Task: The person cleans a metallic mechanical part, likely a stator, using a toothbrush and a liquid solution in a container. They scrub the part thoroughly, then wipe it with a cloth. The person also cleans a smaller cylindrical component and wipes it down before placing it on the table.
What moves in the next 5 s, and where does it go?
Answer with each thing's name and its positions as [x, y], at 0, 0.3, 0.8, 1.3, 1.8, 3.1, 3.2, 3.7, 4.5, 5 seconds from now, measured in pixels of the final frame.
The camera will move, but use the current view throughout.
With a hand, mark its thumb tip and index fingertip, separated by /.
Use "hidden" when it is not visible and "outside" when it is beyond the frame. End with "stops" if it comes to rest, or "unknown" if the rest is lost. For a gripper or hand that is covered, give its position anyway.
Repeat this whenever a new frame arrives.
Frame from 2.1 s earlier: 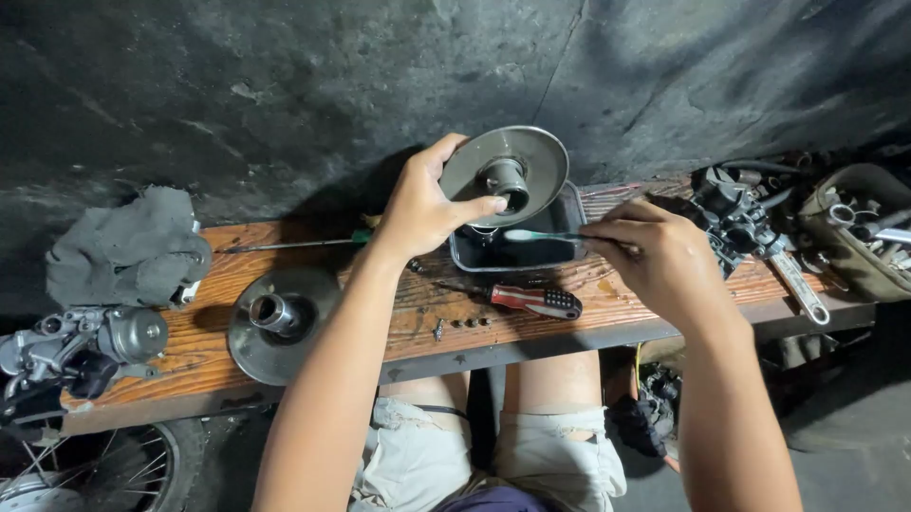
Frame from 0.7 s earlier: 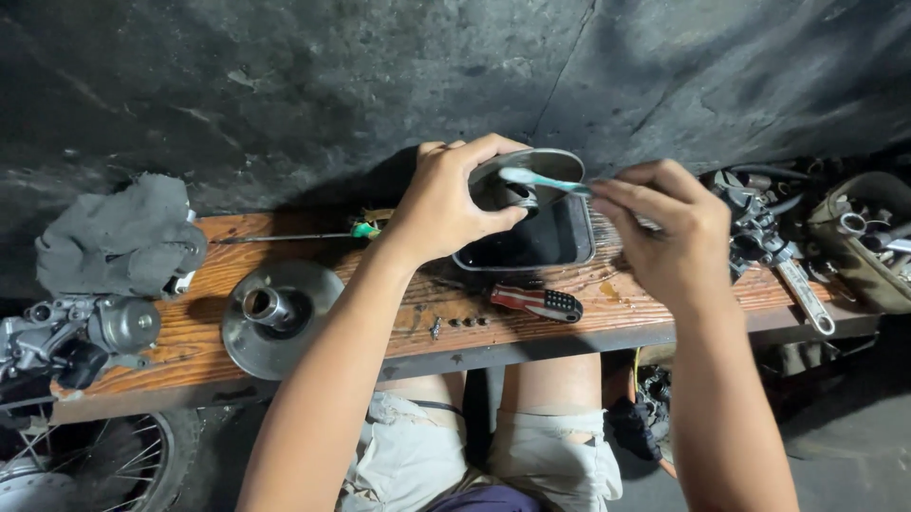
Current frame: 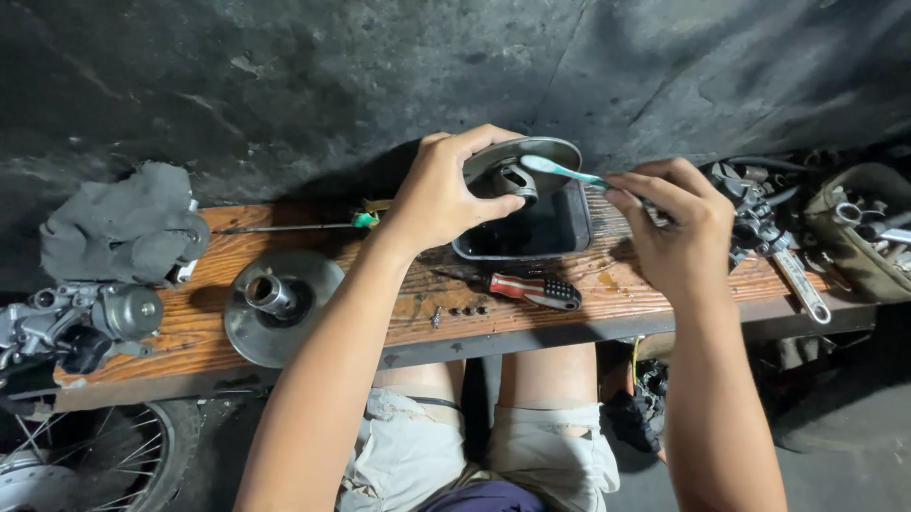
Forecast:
green and white toothbrush: [588, 179] [571, 198] [590, 197] [577, 229] [546, 218] [551, 220] [553, 222] [545, 230] [555, 225] [562, 218]
left hand: [521, 206]/[529, 142] [519, 209]/[529, 145] [518, 199]/[517, 141] [513, 196]/[511, 133] [508, 208]/[499, 138] [508, 205]/[499, 138] [511, 205]/[504, 139] [509, 207]/[500, 141] [514, 209]/[513, 140] [543, 240]/[526, 237]
right hand: [607, 186]/[606, 177] [590, 199]/[584, 194] [608, 207]/[604, 195] [593, 249]/[591, 231] [568, 228]/[550, 227] [561, 225]/[552, 231] [554, 231]/[555, 231] [549, 213]/[537, 247] [562, 217]/[554, 256] [569, 217]/[552, 238]

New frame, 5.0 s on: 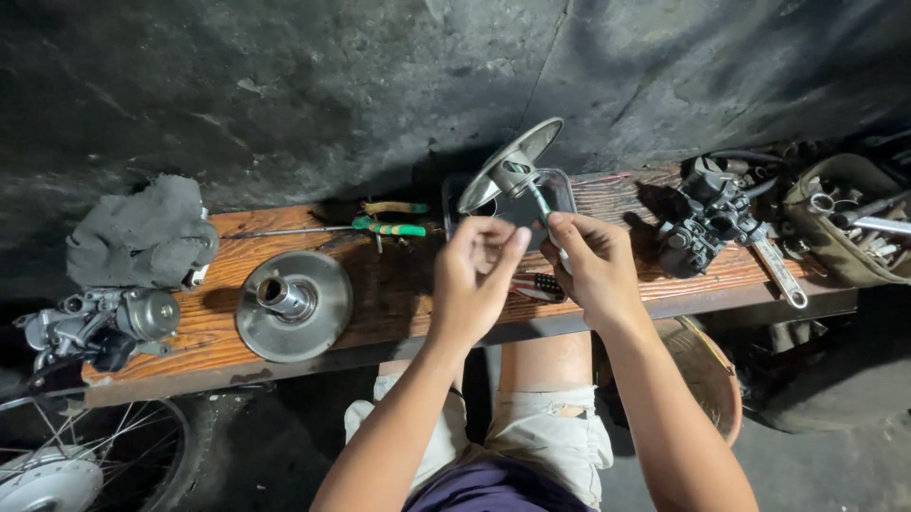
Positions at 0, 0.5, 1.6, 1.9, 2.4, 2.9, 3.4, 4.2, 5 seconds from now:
metal pulley disc with slotted hub: [510, 165] [477, 177] [489, 201] [495, 205] [492, 205] [492, 204] [480, 198] stops
green and white toothbrush: [545, 213] [562, 240] [527, 227] [540, 209] [538, 212] [532, 229] [549, 237] [549, 242] [560, 222]
left hand: [528, 235]/[513, 233] [511, 187]/[481, 162] [503, 193]/[478, 172] [504, 195]/[481, 174] [502, 194]/[479, 175] [506, 198]/[485, 180] [509, 199]/[490, 182] [513, 200]/[495, 188] [516, 205]/[499, 196]
right hand: [552, 212]/[537, 232] [582, 253]/[582, 269] [536, 242]/[530, 226] [548, 214]/[540, 199] [535, 207]/[526, 193] [544, 241]/[535, 228] [565, 247]/[554, 239] [559, 255]/[556, 244] [569, 232]/[566, 222]

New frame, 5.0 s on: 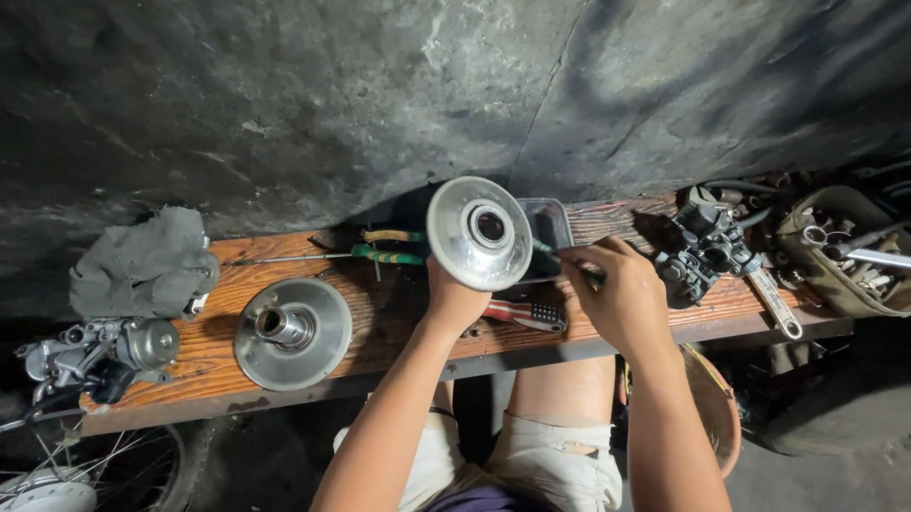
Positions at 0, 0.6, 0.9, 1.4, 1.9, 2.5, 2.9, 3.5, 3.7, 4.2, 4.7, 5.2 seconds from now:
metal pulley disc with slotted hub: [480, 233] [477, 231] [477, 230] [476, 233] [487, 232] [482, 217] [494, 218] [501, 225] [502, 225] [507, 218] [494, 207] [485, 216]
green and white toothbrush: [557, 255] [526, 317] [563, 284] [560, 267] [545, 235] [560, 250] [568, 239] [573, 250] [546, 234] [548, 219] [572, 247] [560, 253]
left hand: [513, 239]/[497, 228] [506, 258]/[490, 242] [505, 257]/[489, 236] [507, 256]/[490, 223] [510, 250]/[492, 205] [471, 250]/[474, 209] [472, 242]/[474, 212] [504, 247]/[509, 202] [501, 247]/[512, 208] [496, 232]/[522, 213] [511, 226]/[489, 188] [514, 230]/[476, 202]
right hand: [565, 265]/[563, 255] [538, 328]/[532, 315] [575, 299]/[569, 288] [569, 279]/[567, 270] [555, 247]/[550, 237] [574, 271]/[571, 253] [583, 268]/[575, 244] [586, 272]/[581, 255] [556, 245]/[546, 227] [571, 236]/[559, 217] [595, 269]/[585, 250] [585, 271]/[572, 260]

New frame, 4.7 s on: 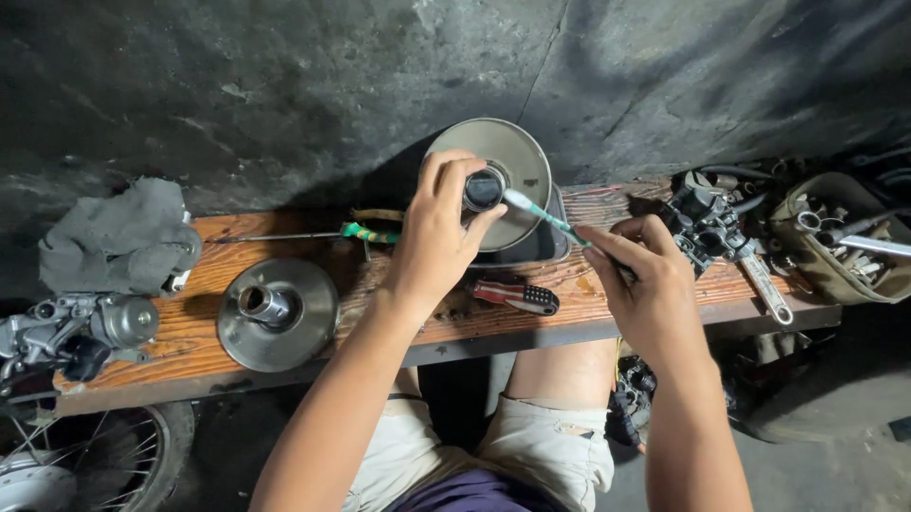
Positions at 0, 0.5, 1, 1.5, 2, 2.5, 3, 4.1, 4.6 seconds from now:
metal pulley disc with slotted hub: [488, 185] [478, 196] [475, 199] [490, 190] [503, 200] [475, 206] [335, 245] [327, 277] [319, 272]
green and white toothbrush: [567, 229] [554, 234] [579, 225] [535, 261] stops
grey cloth rag: [118, 242] [118, 242] [118, 242] [118, 242] [118, 242] [118, 242] [118, 242] [158, 215] [390, 223]
left hand: [505, 206]/[483, 165] [508, 210]/[469, 180] [480, 214]/[450, 185] [480, 204]/[477, 175] [464, 196]/[472, 182] [416, 214]/[420, 186] [210, 230]/[198, 210] [124, 230]/[105, 191] [389, 268]/[391, 220]
right hand: [590, 251]/[580, 232] [580, 252]/[567, 240] [593, 239]/[592, 226] [505, 259]/[556, 145] [471, 263]/[541, 133] [449, 267]/[511, 146] [333, 310]/[346, 178] [336, 347]/[317, 214] [387, 211]/[380, 184]

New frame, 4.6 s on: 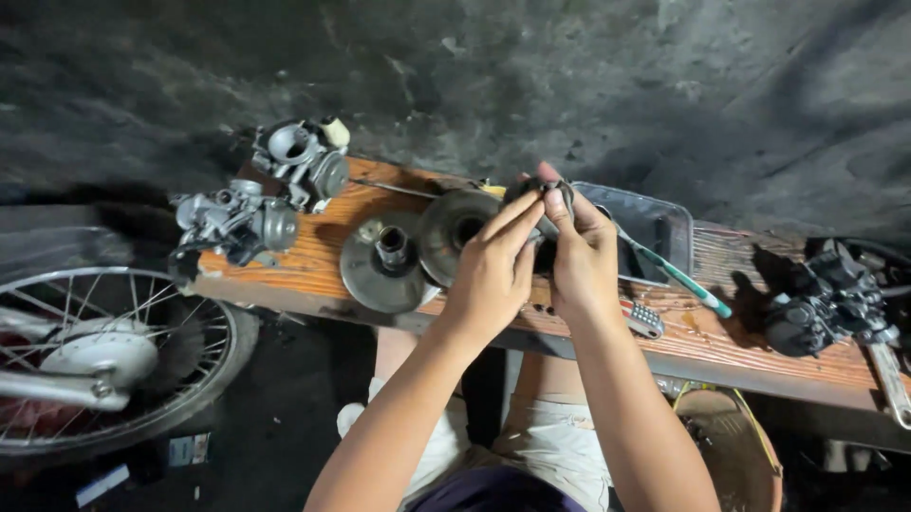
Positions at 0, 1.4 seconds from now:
grey cloth rag: [542, 202] [532, 237]
left hand: [527, 243]/[547, 198] [526, 244]/[524, 241]
right hand: [544, 190]/[540, 163] [536, 231]/[544, 218]

